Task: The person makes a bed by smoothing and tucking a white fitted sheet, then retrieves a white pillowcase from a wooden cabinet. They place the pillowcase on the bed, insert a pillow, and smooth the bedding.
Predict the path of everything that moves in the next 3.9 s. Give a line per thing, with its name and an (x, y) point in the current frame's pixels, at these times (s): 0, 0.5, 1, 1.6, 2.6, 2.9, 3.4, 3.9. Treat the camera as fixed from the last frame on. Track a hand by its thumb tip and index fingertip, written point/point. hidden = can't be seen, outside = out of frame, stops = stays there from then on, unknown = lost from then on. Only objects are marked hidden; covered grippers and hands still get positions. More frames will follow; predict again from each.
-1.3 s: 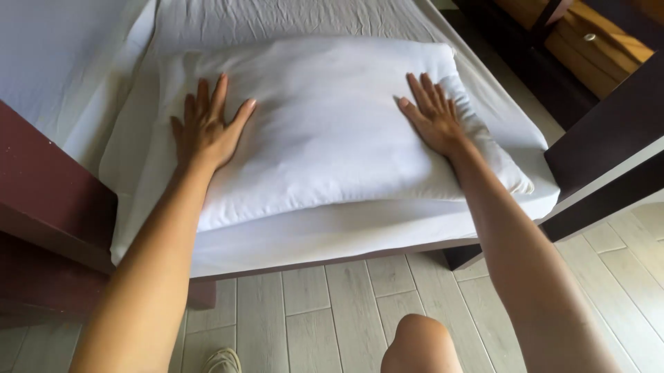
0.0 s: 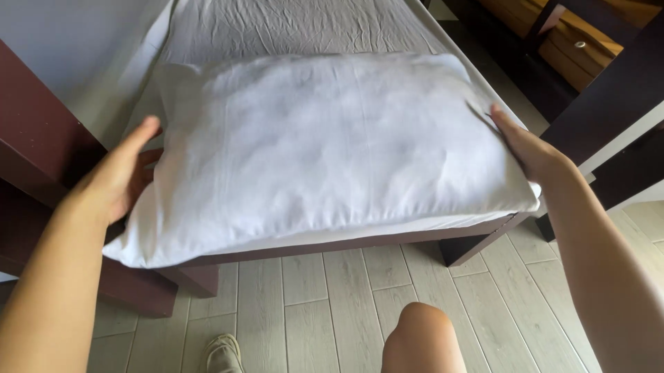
white pillow: (330, 150) (331, 125) (333, 134) (325, 126) (173, 94) (173, 94) (173, 94) hidden
left hand: (153, 119)/(166, 138) (202, 110)/(164, 89) (315, 105)/(288, 69) (251, 122)/(211, 94) outside unknown
right hand: (488, 110)/(477, 123) (470, 102)/(483, 87) (418, 100)/(431, 76) (429, 111)/(440, 84) outside unknown

